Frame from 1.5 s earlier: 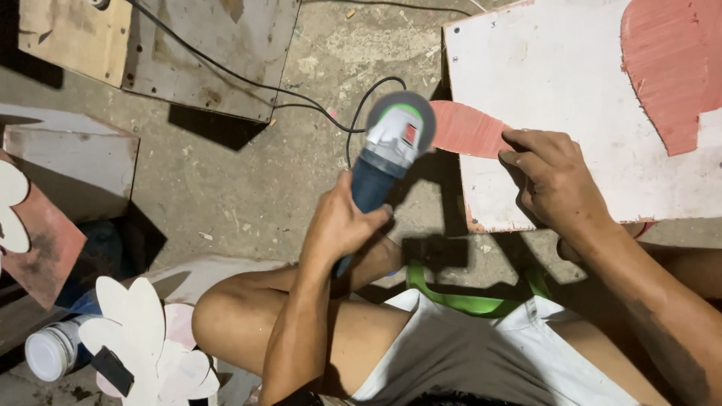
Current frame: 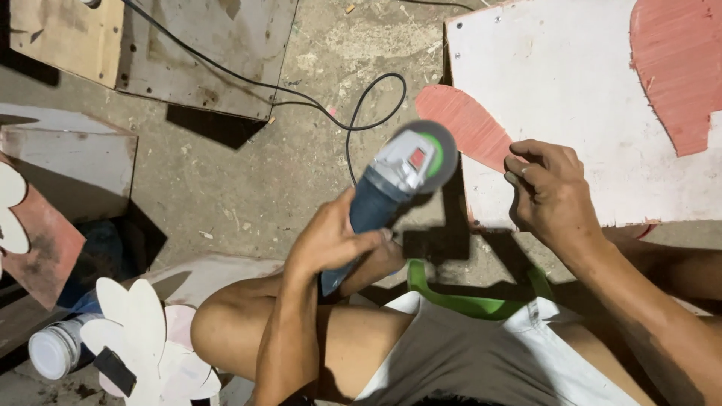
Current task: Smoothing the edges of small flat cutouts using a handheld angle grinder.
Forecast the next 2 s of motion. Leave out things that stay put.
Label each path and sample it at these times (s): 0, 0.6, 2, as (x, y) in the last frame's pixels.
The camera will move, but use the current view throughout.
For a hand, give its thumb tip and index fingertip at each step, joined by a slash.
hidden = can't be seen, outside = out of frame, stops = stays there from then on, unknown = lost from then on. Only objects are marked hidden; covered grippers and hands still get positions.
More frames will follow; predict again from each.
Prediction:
blue and silver angle grinder: (390, 184) (379, 165) (386, 186)
small pink petal-shaped cutout: (468, 126) (461, 123) (485, 147)
left hand: (386, 240)/(371, 208) (385, 223)/(363, 195) (374, 239)/(362, 197)
right hand: (510, 171)/(507, 163) (504, 157)/(494, 152) (536, 110)/(543, 107)

